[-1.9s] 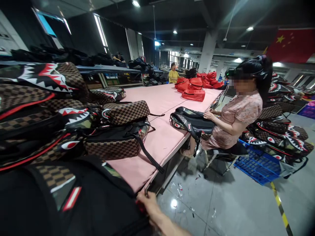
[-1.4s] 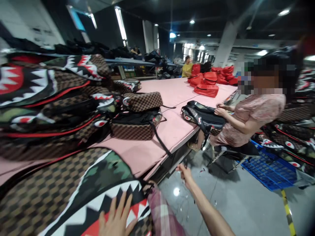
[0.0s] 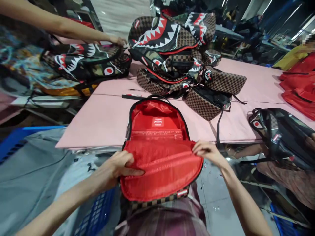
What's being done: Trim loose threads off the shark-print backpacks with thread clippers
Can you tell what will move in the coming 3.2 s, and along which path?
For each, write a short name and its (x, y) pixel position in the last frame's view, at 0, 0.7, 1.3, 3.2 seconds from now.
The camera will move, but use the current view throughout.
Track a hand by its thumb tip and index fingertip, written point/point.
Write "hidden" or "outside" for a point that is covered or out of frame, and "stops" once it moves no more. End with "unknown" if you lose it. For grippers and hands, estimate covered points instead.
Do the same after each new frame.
shark-print checkered backpack: (158, 157) (160, 160) (163, 164) (164, 160)
black thread clippers: (208, 153) (203, 174) (186, 136) (194, 137)
left hand: (135, 168)/(144, 172) (169, 147)/(168, 149) (166, 154)/(165, 156) (185, 151)/(189, 152)
right hand: (194, 151)/(192, 153) (193, 171)/(191, 175) (183, 139)/(184, 140) (190, 140)/(188, 138)

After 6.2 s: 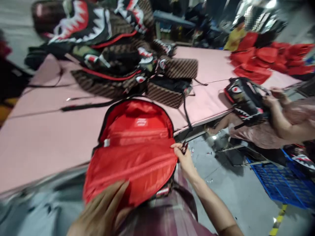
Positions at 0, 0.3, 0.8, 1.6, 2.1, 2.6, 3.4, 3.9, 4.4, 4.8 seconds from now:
shark-print checkered backpack: (133, 156) (130, 158) (132, 163) (137, 158) (131, 159) (140, 155) (119, 169) (128, 170) (149, 156) (152, 149)
black thread clippers: (185, 148) (183, 152) (175, 162) (183, 139) (187, 129) (180, 131) (154, 144) (159, 138) (185, 133) (183, 132)
right hand: (174, 151)/(171, 150) (173, 151)/(170, 152) (170, 162)/(168, 163) (131, 108)/(126, 108) (183, 130)/(182, 130) (175, 133)/(172, 128) (159, 151)/(133, 140) (152, 137)/(149, 141) (180, 132)/(179, 135) (184, 131)/(181, 132)

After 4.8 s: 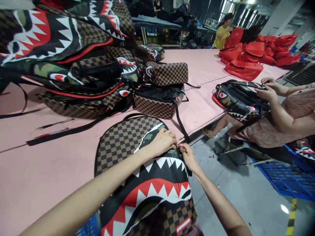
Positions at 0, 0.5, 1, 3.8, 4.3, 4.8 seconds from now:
shark-print checkered backpack: (144, 178) (150, 173) (150, 172) hidden hidden (124, 199)
black thread clippers: (180, 147) (186, 146) (183, 145) hidden hidden outside
left hand: (178, 146)/(177, 146) (175, 143)/(174, 144) (176, 139)/(174, 142) unknown
right hand: (182, 147)/(178, 148) (184, 148)/(184, 146) (182, 146)/(182, 145) unknown

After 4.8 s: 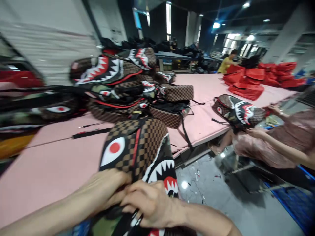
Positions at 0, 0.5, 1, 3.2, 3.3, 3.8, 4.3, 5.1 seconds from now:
shark-print checkered backpack: (138, 174) (128, 189) (146, 191) (148, 173) (136, 179) (104, 209) (102, 210) (111, 194)
black thread clippers: (136, 218) (139, 215) (169, 182) (174, 163) (165, 177) (114, 218) (109, 216) (125, 196)
right hand: (120, 216)/(119, 205) (132, 208)/(121, 206) (165, 183)/(160, 179) (165, 161)/(163, 145) (156, 175)/(154, 155) (114, 206)/(107, 199) (114, 214)/(97, 216) (130, 190)/(115, 189)

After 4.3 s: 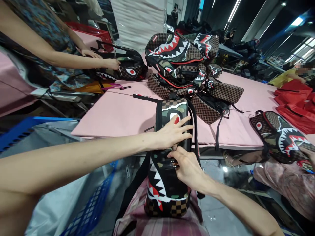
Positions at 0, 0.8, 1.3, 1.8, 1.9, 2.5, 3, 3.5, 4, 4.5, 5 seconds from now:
shark-print checkered backpack: (170, 157) (178, 151) (179, 144) (196, 131) (198, 129) (211, 94) (196, 102) (201, 104) (207, 97) (206, 101) (201, 99)
black thread clippers: (175, 164) (186, 158) (237, 144) (235, 134) (240, 131) (245, 130) (241, 97) (264, 106) (249, 107) (267, 77) (273, 68)
left hand: (180, 141)/(191, 138) (174, 143)/(174, 138) (174, 114)/(169, 115) unknown
right hand: (178, 164)/(167, 159) (189, 155)/(181, 149) (225, 139)/(219, 137) (225, 127)/(220, 125) (227, 125)/(222, 123) (231, 121)/(226, 123) (236, 90)/(236, 91) (259, 99)/(261, 108) (248, 107)/(245, 107) (257, 69)/(245, 75) (252, 60)/(238, 65)

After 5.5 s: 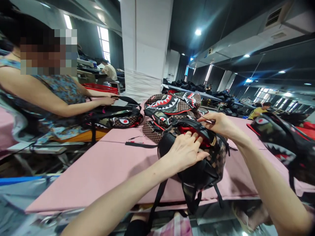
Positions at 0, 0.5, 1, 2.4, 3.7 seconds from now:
shark-print checkered backpack: (192, 154) (190, 159) (194, 161) (212, 206) (168, 219)
black thread clippers: (209, 121) (203, 120) (205, 121) hidden (197, 199)
left hand: (208, 154)/(203, 139) (210, 168)/(196, 160) (205, 159)/(199, 158) (193, 146)/(206, 146) (146, 225)/(141, 214)
right hand: (203, 124)/(197, 122) (196, 122)/(199, 129) (196, 123)/(197, 129) unknown

